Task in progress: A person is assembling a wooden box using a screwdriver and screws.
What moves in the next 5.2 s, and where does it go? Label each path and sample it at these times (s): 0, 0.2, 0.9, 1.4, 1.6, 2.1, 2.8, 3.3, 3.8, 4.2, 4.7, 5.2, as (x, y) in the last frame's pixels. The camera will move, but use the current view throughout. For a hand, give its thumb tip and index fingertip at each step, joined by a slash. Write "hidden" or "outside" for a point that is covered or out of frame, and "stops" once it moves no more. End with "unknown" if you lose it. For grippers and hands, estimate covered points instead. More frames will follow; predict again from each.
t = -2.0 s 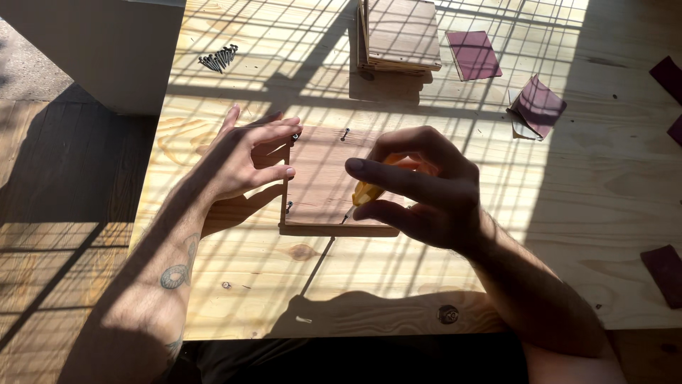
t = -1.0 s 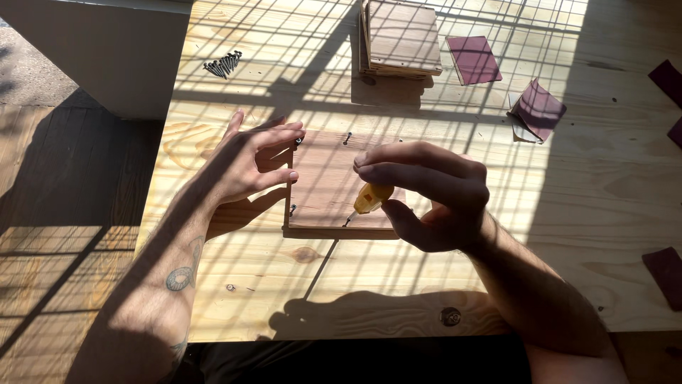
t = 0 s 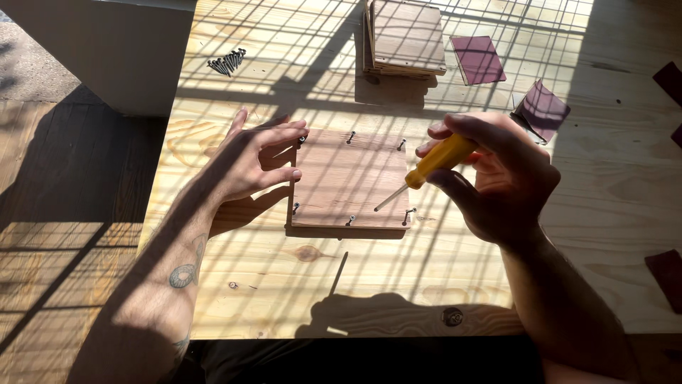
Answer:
yellow-handled screwdriver: (428, 169) (473, 175) (486, 178) (484, 178) (477, 185) (459, 188) (464, 185) (462, 187) (461, 182) (462, 187) (459, 188) (549, 189)
left hand: (302, 177)/(307, 130) (302, 175)/(308, 130) (301, 176)/(307, 131) (300, 176)/(307, 132) (301, 175)/(307, 132) (301, 175)/(307, 132) (301, 175)/(307, 132) (301, 175)/(308, 132) (301, 175)/(308, 132) (301, 175)/(308, 131) (302, 175)/(309, 131) (304, 172)/(303, 111)
right hand: (426, 170)/(453, 123) (469, 173)/(507, 131) (487, 177)/(530, 133) (483, 171)/(526, 136) (478, 184)/(510, 154) (465, 183)/(492, 166) (470, 175)/(499, 161) (454, 203)/(487, 157) (490, 188)/(500, 139) (491, 190)/(485, 153) (455, 187)/(483, 162) (596, 144)/(613, 107)

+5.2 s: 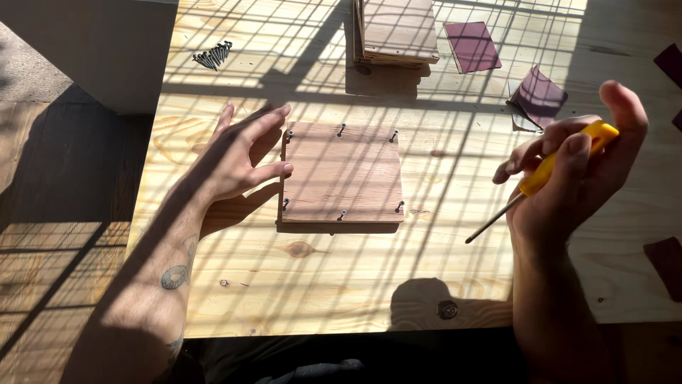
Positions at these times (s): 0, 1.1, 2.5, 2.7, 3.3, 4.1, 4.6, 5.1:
yellow-handled screwdriver: (538, 179) (463, 183) (450, 162) (446, 159) (453, 162) (470, 167) stops
thick plywood panel with screws: (342, 172) (363, 145) (360, 174) stops
left hand: (293, 169)/(289, 107) (310, 159)/(327, 148) (301, 160)/(290, 122) (320, 174)/(303, 125) (302, 190)/(317, 145) (362, 216)/(350, 155) (365, 215)/(337, 138) (337, 175)/(307, 122)
right hand: (585, 131)/(602, 92) (473, 135)/(418, 142) (435, 156)/(424, 152) (429, 160)/(427, 141) (398, 225)/(390, 154) (388, 218)/(388, 165) (354, 226)/(354, 153) (421, 45)/(443, 40)

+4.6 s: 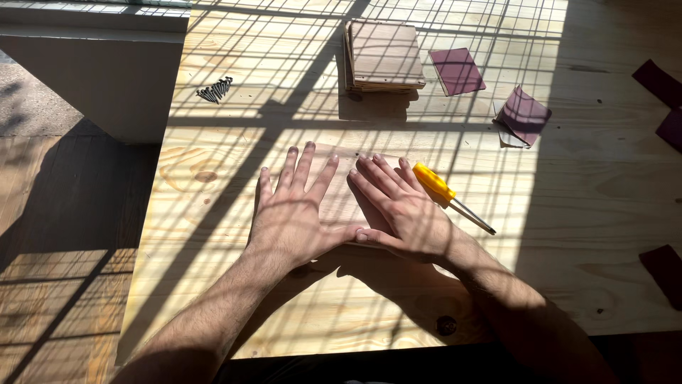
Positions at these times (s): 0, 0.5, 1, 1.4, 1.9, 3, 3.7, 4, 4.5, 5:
thick plywood panel with screws: (353, 197) (353, 197) (353, 197) (353, 197) (353, 197) (353, 197) (353, 197) (347, 195) (384, 186) (389, 185)
plywood panel with drilled holes: (386, 54) (386, 54) (403, 61) (366, 151) (361, 182) (385, 176) (339, 166) (268, 114) (328, 153) (351, 179)
left hand: (364, 233)/(335, 161) (336, 195)/(306, 146) (321, 193)/(304, 168) (338, 183)/(332, 153) (343, 192)/(315, 126) (333, 185)/(351, 173) (332, 180)/(335, 151) (281, 155)/(265, 143) (323, 171)/(326, 149) (358, 250)/(347, 171)
right hand: (354, 244)/(351, 174) (412, 71)/(432, 65) (429, 82)/(426, 89) (423, 173)/(417, 174) (418, 189)/(419, 177) (398, 178)/(409, 170) (417, 167)/(426, 140) (400, 204)/(408, 147) (442, 249)/(415, 154) (355, 278)/(394, 161)

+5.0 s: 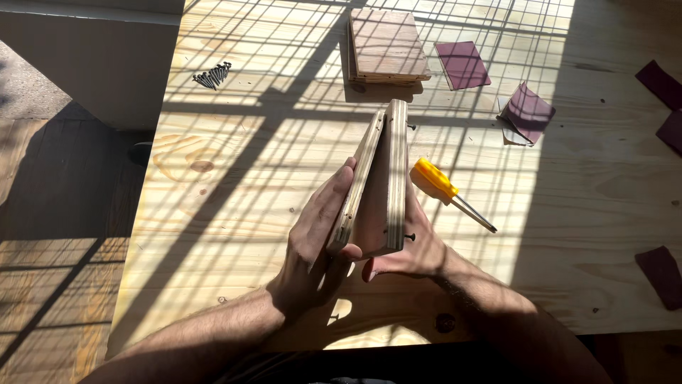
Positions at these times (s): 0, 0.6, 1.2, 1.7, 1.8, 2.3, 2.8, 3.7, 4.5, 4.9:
thick plywood panel with screws: (392, 183) (403, 195) (386, 213) (392, 218) (387, 222) (388, 225) (388, 225) (385, 216) (415, 187) (429, 179)
plywood panel with drilled holes: (359, 181) (372, 213) hidden hidden hidden (357, 224) (360, 225) (364, 218) (306, 155) (302, 190)
left hand: (359, 251)/(349, 168) (391, 291)/(374, 193) (388, 305)/(328, 156) (379, 308)/(329, 159) (385, 308)/(328, 157) (380, 313)/(346, 157) (385, 311)/(347, 158) (380, 303)/(341, 153) (336, 213)/(279, 86) (318, 238)/(325, 145)
right hand: (352, 276)/(395, 158) (381, 267)/(371, 195) (395, 284)/(390, 169) (362, 252)/(361, 208) (372, 253)/(394, 186) (378, 291)/(395, 176) (375, 286)/(394, 174) (383, 282)/(390, 171) (411, 259)/(423, 146) (446, 228)/(427, 155)

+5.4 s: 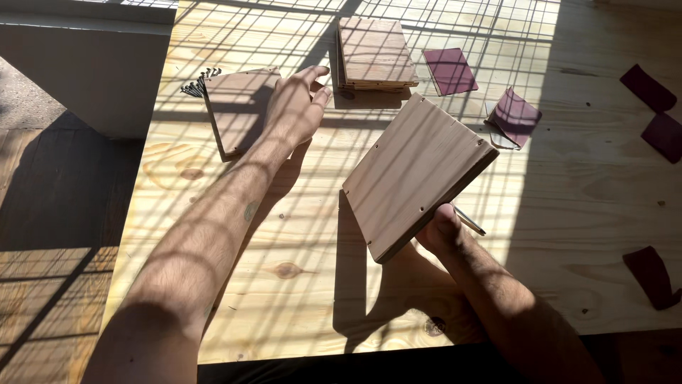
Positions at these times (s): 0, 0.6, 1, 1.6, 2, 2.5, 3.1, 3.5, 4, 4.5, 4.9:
thick plywood panel with screws: (418, 175) (424, 169) (424, 169) (424, 169) (424, 169) (426, 169) (425, 171) (427, 188) (425, 236) (399, 222) (399, 215)
plain thin plywood panel: (376, 51) (350, 57) (289, 85) (276, 127) (276, 112) (265, 107) stops
rough plywood panel with drilled holes: hidden (383, 56) (383, 56) (383, 56) (383, 56) (381, 53) (356, 61) (355, 208) (378, 237) (363, 228) (359, 224)
left hand: (325, 93)/(322, 77) (317, 64)/(312, 66) (230, 97)/(250, 89) (235, 156)/(249, 134) (279, 149)/(287, 119) (355, 92)/(379, 56) (301, 84)/(312, 52) (292, 254)/(306, 236) (366, 326)/(370, 267) (364, 324)/(364, 201) (368, 313)/(359, 187)
right hand: (448, 209)/(409, 167) (463, 191)/(420, 144) (463, 191)/(414, 148) (467, 188)/(421, 146) (468, 185)/(422, 144) (465, 191)/(421, 147) (464, 193)/(414, 150) (433, 227)/(409, 161) (395, 276)/(416, 177) (405, 175)/(341, 198) (402, 171)/(340, 185)

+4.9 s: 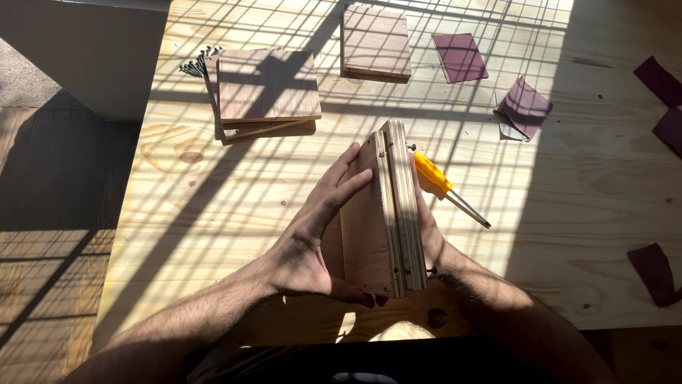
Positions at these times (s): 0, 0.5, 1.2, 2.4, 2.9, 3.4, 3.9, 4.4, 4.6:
thick plywood panel with screws: (406, 206) (405, 217) (400, 219) (397, 222) (396, 222) (383, 195) (401, 194) (376, 138) (377, 161)
rough plywood panel with drilled holes: (372, 213) (370, 220) (371, 224) (365, 224) (365, 224) (343, 198) (349, 213) (338, 246) (289, 152)
left hand: (373, 304)/(369, 174) (371, 307)/(369, 177) (370, 308)/(365, 180) (367, 309)/(360, 174) (365, 307)/(361, 173) (325, 277)/(344, 142) (317, 208)/(286, 139) (305, 178)/(302, 130) (279, 130)/(255, 96)
right hand: (411, 160)/(346, 173) (411, 169)/(352, 191) (385, 234)/(413, 180) (376, 279)/(412, 174) (379, 277)/(403, 175) (372, 286)/(395, 149) (354, 280)/(418, 164) (351, 260)/(411, 169) (356, 214)/(406, 135)

